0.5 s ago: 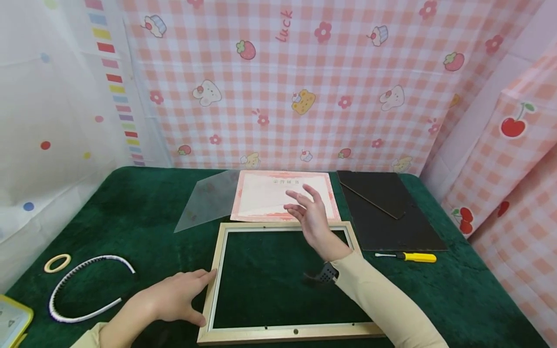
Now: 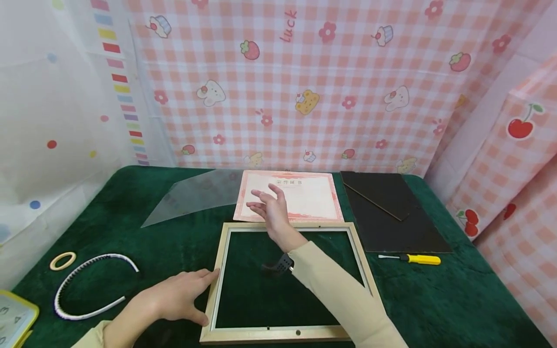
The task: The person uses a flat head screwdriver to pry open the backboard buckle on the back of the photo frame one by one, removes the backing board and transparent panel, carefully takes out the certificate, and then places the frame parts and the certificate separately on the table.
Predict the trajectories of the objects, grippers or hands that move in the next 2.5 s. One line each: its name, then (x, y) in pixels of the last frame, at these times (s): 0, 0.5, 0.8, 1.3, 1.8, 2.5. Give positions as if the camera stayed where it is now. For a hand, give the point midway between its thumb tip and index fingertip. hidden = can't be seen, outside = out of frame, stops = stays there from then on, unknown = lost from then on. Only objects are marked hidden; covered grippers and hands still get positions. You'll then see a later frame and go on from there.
transparent plastic panel: (207, 195) (190, 198) (185, 198) (177, 196) stops
right hand: (265, 188) (244, 194) (238, 198) (229, 200) (226, 203) (242, 199)

